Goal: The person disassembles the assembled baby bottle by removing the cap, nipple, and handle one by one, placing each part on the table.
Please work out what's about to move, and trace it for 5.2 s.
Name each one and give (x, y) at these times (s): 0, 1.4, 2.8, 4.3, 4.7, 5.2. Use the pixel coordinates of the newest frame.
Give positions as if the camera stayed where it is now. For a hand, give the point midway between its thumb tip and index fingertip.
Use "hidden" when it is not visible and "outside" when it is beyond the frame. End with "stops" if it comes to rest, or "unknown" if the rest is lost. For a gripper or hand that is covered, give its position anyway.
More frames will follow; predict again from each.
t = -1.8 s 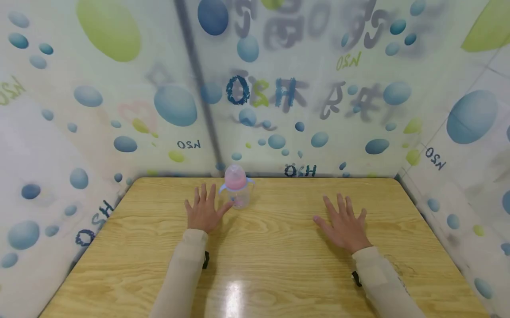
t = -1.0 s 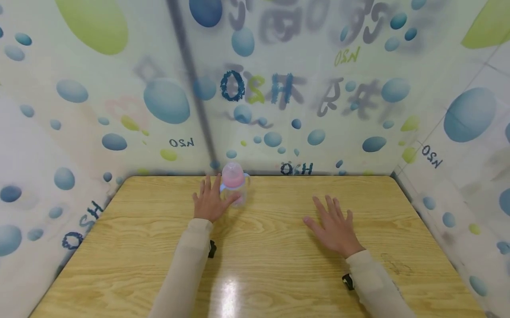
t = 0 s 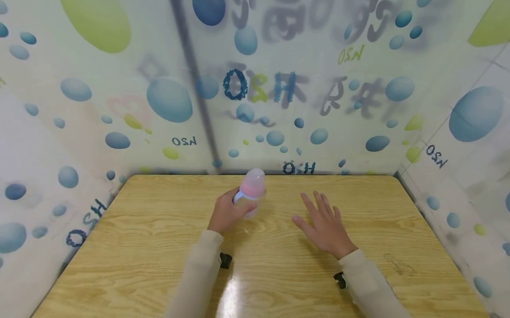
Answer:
clear baby bottle body: (248, 207) (272, 227) (265, 224) stops
clear dome cap: (255, 178) (291, 197) (301, 192) (297, 223) stops
pink collar with nipple: (253, 187) (284, 205) (277, 203) (275, 198) stops
light blue handle ring: (248, 195) (276, 213) (269, 211) (268, 207) stops
left hand: (247, 197) (276, 219) (268, 215) (266, 210) stops
right hand: (294, 206) (286, 198) (296, 194) (294, 220) (295, 224) (295, 226)

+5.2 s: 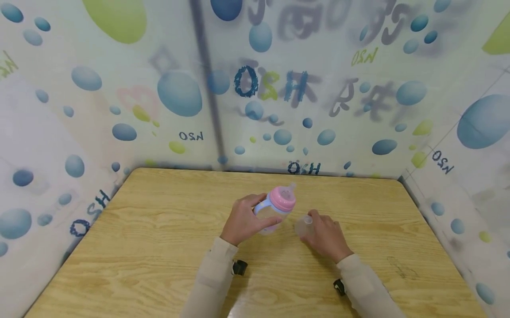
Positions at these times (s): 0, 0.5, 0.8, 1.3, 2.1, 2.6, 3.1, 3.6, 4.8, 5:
pink collar with nipple: (284, 196) (284, 197) (286, 199) (289, 201) (290, 203) (292, 205) (292, 204) (291, 203) (295, 206) (295, 206)
right hand: (300, 226) (298, 203) (290, 195) (284, 201) (284, 204) (284, 205) (286, 201) (286, 199) (285, 205) (286, 205)

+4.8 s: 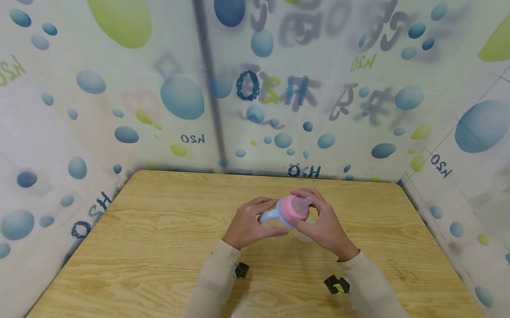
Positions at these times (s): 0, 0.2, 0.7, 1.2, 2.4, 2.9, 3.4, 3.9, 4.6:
pink collar with nipple: (296, 208) (296, 208) (294, 205) (293, 204) (295, 205) (296, 205) (294, 203) (294, 203) (302, 197)
right hand: (286, 207) (287, 206) (290, 199) (286, 205) (286, 204) (290, 199) (288, 201) (285, 203) (294, 198)

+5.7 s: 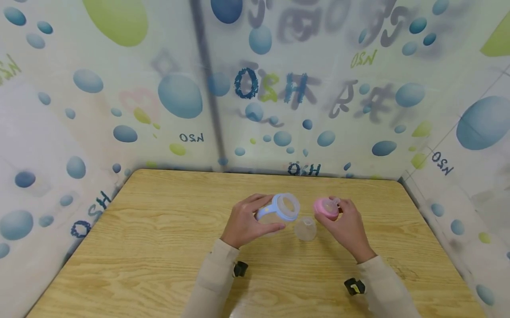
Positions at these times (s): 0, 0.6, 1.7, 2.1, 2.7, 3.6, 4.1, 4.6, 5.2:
pink collar with nipple: (327, 208) (331, 222) (328, 231) (328, 232) (334, 232) stops
right hand: (319, 206) (324, 219) (323, 230) (323, 231) (321, 215) (288, 212) stops

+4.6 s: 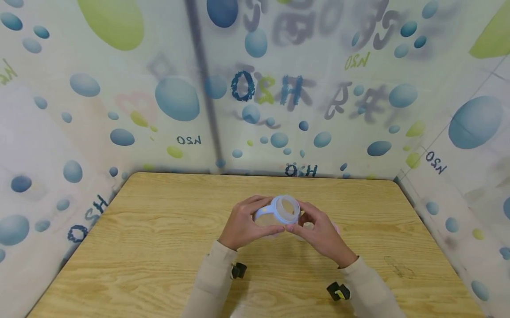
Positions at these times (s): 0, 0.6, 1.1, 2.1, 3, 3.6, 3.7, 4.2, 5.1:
light blue handle ring: (285, 209) (288, 210) (293, 207) (314, 188) (325, 193) (333, 192) (334, 193) (332, 201) (332, 207)
right hand: (283, 213) (284, 212) (291, 209) (313, 193) (323, 199) (331, 198) (332, 199) (331, 204) (332, 212)

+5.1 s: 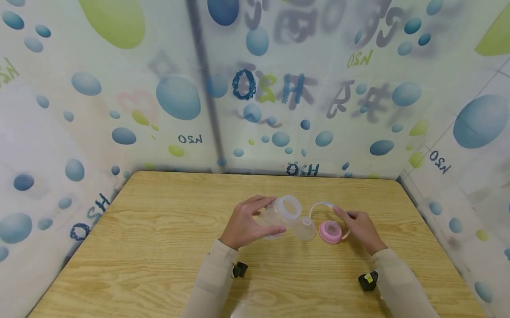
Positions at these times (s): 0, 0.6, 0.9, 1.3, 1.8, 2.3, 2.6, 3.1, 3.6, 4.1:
left hand: (278, 215) (278, 215) (277, 215) (277, 210) (275, 203) (274, 206) (272, 208) (272, 210) stops
right hand: (333, 212) (334, 212) (334, 212) (334, 196) (285, 201) (282, 203) (280, 205) (278, 207) (277, 210) (277, 211)

